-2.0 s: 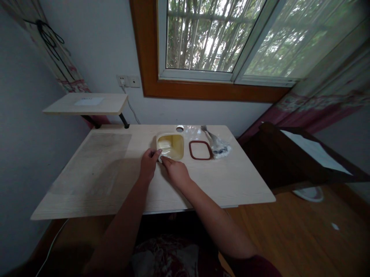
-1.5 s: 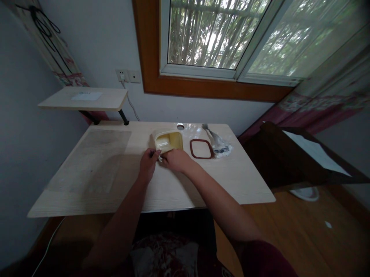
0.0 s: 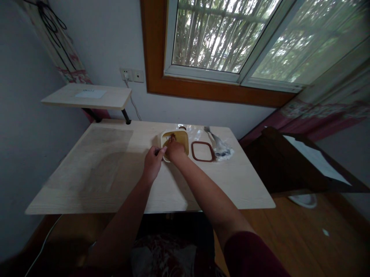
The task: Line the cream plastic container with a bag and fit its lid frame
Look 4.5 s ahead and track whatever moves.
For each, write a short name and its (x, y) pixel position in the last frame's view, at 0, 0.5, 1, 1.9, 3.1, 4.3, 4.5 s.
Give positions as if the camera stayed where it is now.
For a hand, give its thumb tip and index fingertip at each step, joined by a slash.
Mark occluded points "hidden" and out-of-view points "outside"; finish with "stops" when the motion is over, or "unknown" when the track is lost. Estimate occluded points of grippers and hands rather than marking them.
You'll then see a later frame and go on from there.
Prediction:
cream plastic container: (175, 142) (171, 143) (144, 141) (151, 145) (160, 149) (166, 142) (166, 142)
small white paper slip: hidden hidden hidden (151, 156) (200, 152) stops
left hand: (165, 147)/(162, 153) (164, 148)/(160, 151) (161, 144)/(162, 144) (154, 140)/(155, 138) (151, 136)/(149, 133) (138, 141)/(138, 137) (124, 154)/(122, 148)
right hand: (169, 146)/(171, 138) (158, 152)/(160, 153) (153, 163)/(146, 161) (156, 163)/(154, 160) (187, 160)/(186, 152) (175, 160)/(178, 148) (182, 159)/(182, 150)

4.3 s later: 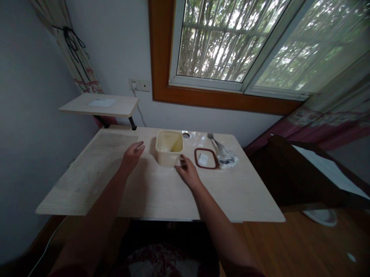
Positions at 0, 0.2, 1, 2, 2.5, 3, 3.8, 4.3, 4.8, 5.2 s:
left hand: (143, 147)/(143, 142) (129, 158)/(127, 153) (124, 178)/(123, 168) (131, 148)/(130, 148) (130, 148)/(130, 148) (133, 151)/(133, 151) (129, 143)/(132, 143) (131, 142)/(132, 143) (133, 146)/(132, 146) (137, 158)/(137, 157)
right hand: (178, 166)/(181, 154) (184, 165)/(185, 157) (186, 166)/(182, 160) stops

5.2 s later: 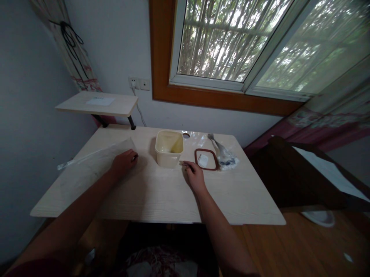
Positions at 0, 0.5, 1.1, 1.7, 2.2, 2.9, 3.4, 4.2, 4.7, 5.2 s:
clear plastic bag: (99, 172) (105, 178) (110, 184) (110, 184) (109, 184) (113, 186) (123, 188) (125, 187) (132, 175) (144, 148)
left hand: (136, 158)/(137, 157) (139, 172)/(140, 171) (135, 182)/(137, 179) (144, 175)/(147, 171) (143, 173)/(144, 172) (140, 176)/(141, 174) (128, 169)/(130, 168) (134, 172)/(139, 169) (122, 162)/(128, 159) (150, 146)/(149, 145)
right hand: (188, 167)/(184, 162) (186, 172)/(183, 170) (147, 180)/(148, 171) (150, 177)/(148, 175) (151, 176)/(149, 174) (149, 173)/(148, 172) (157, 169)/(156, 169) (140, 170)/(135, 162) (146, 161)/(143, 162) (150, 149)/(151, 135)

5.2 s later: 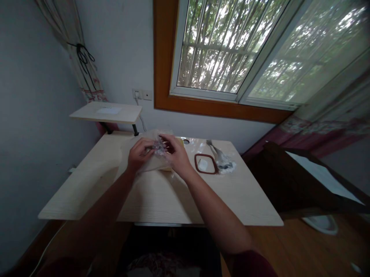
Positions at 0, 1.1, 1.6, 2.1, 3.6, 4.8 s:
clear plastic bag: (151, 151) (182, 144) (183, 145) (185, 143) (178, 143) (168, 148)
left hand: (156, 149)/(155, 148) (160, 151)/(164, 148) unknown
right hand: (157, 151)/(157, 139) (210, 150)/(209, 145) (211, 148)/(210, 144) (200, 142)/(197, 137) (183, 137)/(180, 134) (172, 149)/(168, 146)

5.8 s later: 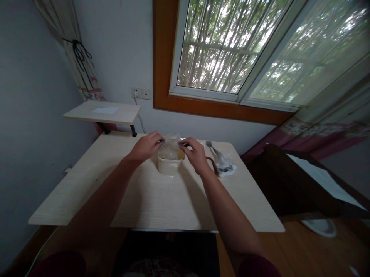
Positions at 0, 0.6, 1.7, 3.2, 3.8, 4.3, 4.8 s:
cream plastic container: (171, 158) (171, 158) (171, 158) (171, 158) (169, 157) (168, 165) (167, 165)
clear plastic bag: (171, 147) (171, 149) (169, 148) (170, 151) (168, 153) (166, 164) (166, 160)
left hand: (161, 143)/(165, 142) (151, 153)/(155, 151) (154, 154)/(158, 155) (156, 150)/(157, 149) (157, 157)/(154, 151) (155, 170)/(152, 154) (156, 164)/(157, 152)
right hand: (182, 146)/(179, 145) (196, 154)/(191, 150) (184, 156)/(178, 152) (184, 153)/(183, 148) (181, 161)/(181, 149) (180, 171)/(181, 151) (179, 165)/(177, 149)

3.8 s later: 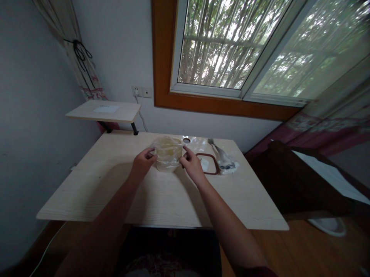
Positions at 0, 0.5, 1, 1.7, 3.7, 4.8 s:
cream plastic container: (168, 155) (167, 163) stops
clear plastic bag: (168, 151) (167, 162) (166, 158) (167, 158) stops
left hand: (158, 155)/(155, 149) (155, 168)/(152, 152) (156, 162)/(157, 150) (157, 158)/(155, 160) (151, 157)/(155, 158) (151, 173)/(147, 163)
right hand: (181, 158)/(182, 146) (181, 169)/(181, 149) (179, 163)/(178, 147) (181, 151)/(179, 147) (184, 164)/(183, 154) (182, 167)/(184, 156)

